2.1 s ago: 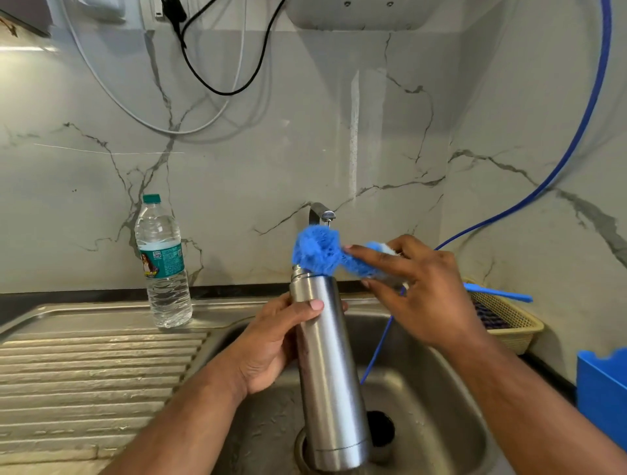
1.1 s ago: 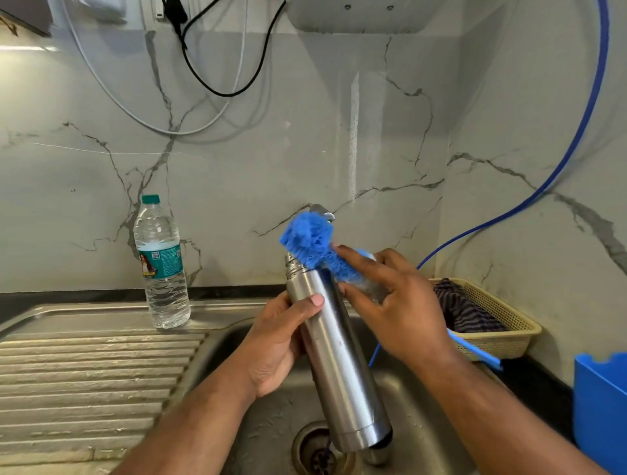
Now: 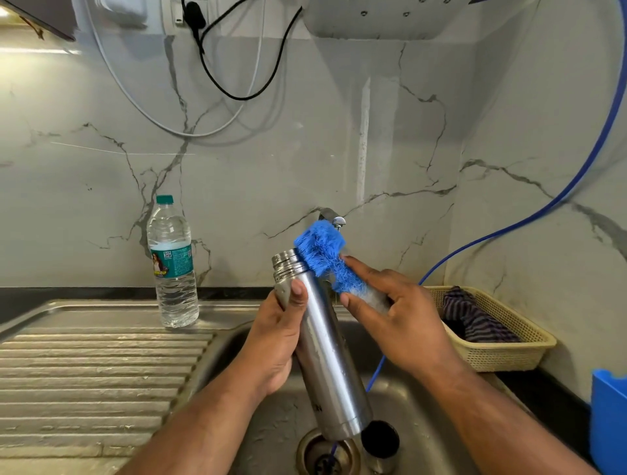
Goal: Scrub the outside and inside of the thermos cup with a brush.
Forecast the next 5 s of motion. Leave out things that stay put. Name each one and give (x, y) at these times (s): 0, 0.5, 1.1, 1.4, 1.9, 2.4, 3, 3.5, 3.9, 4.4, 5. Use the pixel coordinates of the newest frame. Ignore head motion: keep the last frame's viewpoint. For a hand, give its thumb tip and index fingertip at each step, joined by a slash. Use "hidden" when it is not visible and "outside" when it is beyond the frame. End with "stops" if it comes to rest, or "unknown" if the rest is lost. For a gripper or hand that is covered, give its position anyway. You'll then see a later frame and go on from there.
stainless steel thermos: (322, 348) (323, 353) (319, 350) (320, 348) (326, 351) (321, 340) (308, 347) (306, 357) (302, 326) (281, 335) (290, 336)
blue and white bottle brush: (372, 297) (369, 302) (374, 298) (376, 299) (370, 303) (365, 301) (351, 310) (342, 318) (414, 270) (417, 288) (447, 318)
left hand: (312, 283)/(316, 281) (319, 277)/(320, 283) (335, 313)/(327, 302) (334, 302)/(324, 291) (339, 309)/(330, 290) (335, 314)/(316, 288) (325, 301)/(316, 283) (315, 302)/(312, 293) (336, 335)/(310, 294) (327, 349)/(316, 293) (328, 361)/(339, 304)
right hand: (346, 297)/(348, 255) (341, 302)/(341, 260) (351, 296)/(353, 254) (352, 297)/(354, 256) (347, 300)/(349, 257) (343, 300)/(344, 256) (327, 312)/(325, 264) (319, 325)/(309, 276) (381, 281)/(393, 231) (403, 294)/(372, 269) (373, 338)/(353, 278)

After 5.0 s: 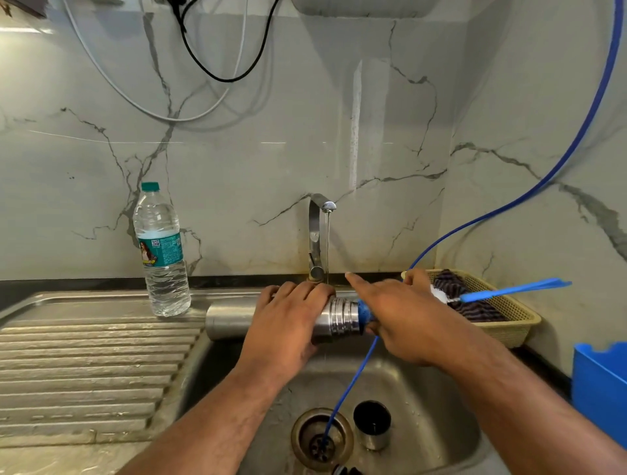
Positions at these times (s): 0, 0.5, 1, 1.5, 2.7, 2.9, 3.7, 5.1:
stainless steel thermos: (282, 320) (250, 314) (281, 306) (263, 307) (270, 323) (242, 307) (254, 312) (251, 304)
blue and white bottle brush: (436, 299) (372, 278) (356, 309) (344, 300) (350, 304) (338, 294) (346, 292) (334, 303)
left hand: (320, 344)/(331, 288) (292, 330)/(293, 273) (313, 342)/(329, 284) (300, 334)/(309, 278) (310, 340)/(317, 279) (288, 326)/(296, 268) (300, 333)/(307, 271) (286, 331)/(302, 276)
right hand: (364, 321)/(344, 262) (401, 277)/(392, 278) (353, 316)/(360, 320) (363, 302)/(378, 312) (355, 294)/(366, 301) (375, 275)/(375, 284) (383, 275)/(389, 283) (347, 304)/(347, 301)

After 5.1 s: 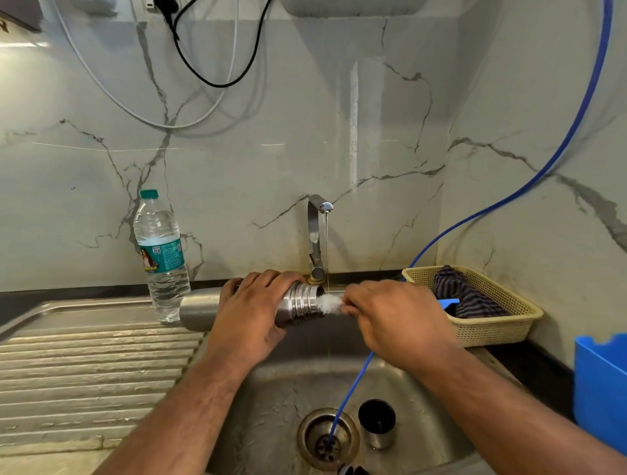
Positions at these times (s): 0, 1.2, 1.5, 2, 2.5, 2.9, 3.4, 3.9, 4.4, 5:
stainless steel thermos: (252, 307) (288, 328) (276, 315) (265, 309) (285, 325) (288, 319) (273, 315) (266, 323) (269, 320) (270, 326)
blue and white bottle brush: (333, 304) (349, 298) (351, 300) (347, 302) (366, 302) (367, 321) (352, 314) (338, 307) (342, 307) (344, 313)
left hand: (287, 333)/(301, 278) (318, 361)/(311, 298) (303, 339)/(305, 280) (300, 331)/(297, 275) (326, 344)/(320, 283) (318, 344)/(327, 286) (303, 342)/(308, 283) (295, 342)/(300, 284) (296, 341)/(301, 284) (298, 346)/(304, 287)
right hand: (346, 304)/(346, 301) (372, 285)/(366, 279) (358, 292)/(368, 298) (351, 293)/(372, 317) (363, 304)/(367, 296) (367, 319)/(373, 329) (364, 316)/(362, 323) (348, 312)/(352, 309) (350, 314)/(352, 306) (353, 321)/(349, 309)

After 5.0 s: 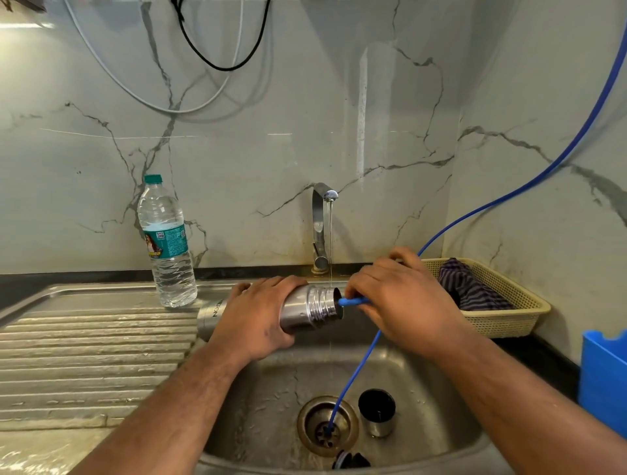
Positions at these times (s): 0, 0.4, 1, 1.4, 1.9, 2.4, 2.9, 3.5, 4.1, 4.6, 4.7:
stainless steel thermos: (271, 313) (277, 314) (277, 321) (277, 321) (272, 323) (279, 326) (276, 321) (269, 321) (267, 322) (288, 321) (284, 317)
blue and white bottle brush: (346, 302) (346, 305) (347, 311) (347, 305) (349, 323) (334, 305) (351, 308) (344, 315) (338, 323) (365, 314) (366, 320)
left hand: (299, 334)/(306, 275) (303, 338)/(309, 277) (304, 345)/(314, 288) (303, 348)/(309, 289) (302, 347)/(314, 290) (299, 353)/(306, 296) (304, 349)/(311, 289) (296, 345)/(307, 289) (294, 345)/(307, 293) (315, 347)/(327, 289) (315, 341)/(326, 284)
right hand: (355, 310)/(351, 299) (348, 290)/(364, 302) (352, 298)/(368, 311) (361, 308)/(358, 303) (349, 321)/(378, 335) (349, 308)/(346, 303) (350, 314)/(347, 298) (342, 318)/(347, 305) (336, 321)/(349, 323) (356, 290)/(371, 305) (357, 295)/(374, 318)

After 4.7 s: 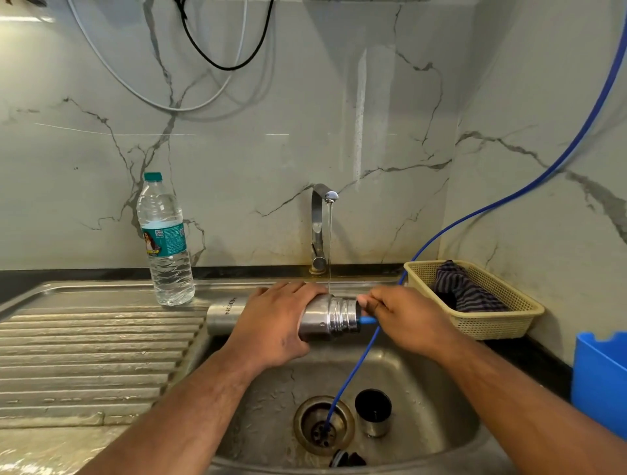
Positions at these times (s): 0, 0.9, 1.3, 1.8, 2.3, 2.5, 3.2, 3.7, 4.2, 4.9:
stainless steel thermos: (284, 316) (264, 302) (258, 301) (247, 295) (239, 290) (232, 294) (220, 290) (249, 296) (288, 304) (247, 290)
blue and white bottle brush: (365, 320) (349, 281) (350, 276) (374, 264) (388, 262) (381, 261) (409, 249) (380, 271) (370, 297) (354, 294)
left hand: (315, 340)/(326, 284) (301, 320)/(304, 262) (293, 315)/(293, 257) (279, 315)/(281, 256) (265, 315)/(272, 257) (262, 316)/(264, 260) (253, 311)/(254, 254) (285, 318)/(290, 262) (320, 329)/(329, 270) (284, 322)/(295, 270)
right hand: (356, 295)/(373, 318) (378, 277)/(376, 277) (383, 268)/(390, 275) (414, 255)/(413, 260) (433, 249)/(428, 253) (427, 251)/(425, 248) (463, 240)/(454, 238) (415, 260)/(412, 265) (361, 290)/(371, 291) (379, 291)/(394, 314)

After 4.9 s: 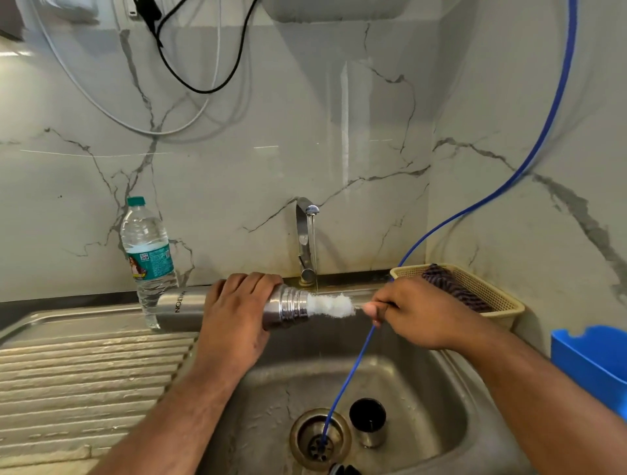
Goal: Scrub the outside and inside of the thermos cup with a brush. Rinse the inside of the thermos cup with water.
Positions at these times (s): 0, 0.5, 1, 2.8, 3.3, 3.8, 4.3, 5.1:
stainless steel thermos: (232, 309) (232, 308) (223, 307) (304, 367) (311, 372) (308, 369) (310, 370) (310, 362)
blue and white bottle brush: (337, 307) (336, 295) (357, 295) outside outside outside (621, 288) (624, 276)
left hand: (271, 338)/(279, 285) (269, 337)/(271, 279) (261, 334)/(259, 276) (341, 367)/(318, 320) (346, 373)/(324, 323) (342, 371)/(320, 322) (343, 371)/(319, 323) (342, 354)/(315, 319)
right hand: (362, 302)/(378, 323) (365, 289)/(372, 291) (391, 292)/(406, 312) outside outside/(604, 232) (596, 277)/(561, 226) (557, 279)/(544, 241) (370, 313)/(362, 271)

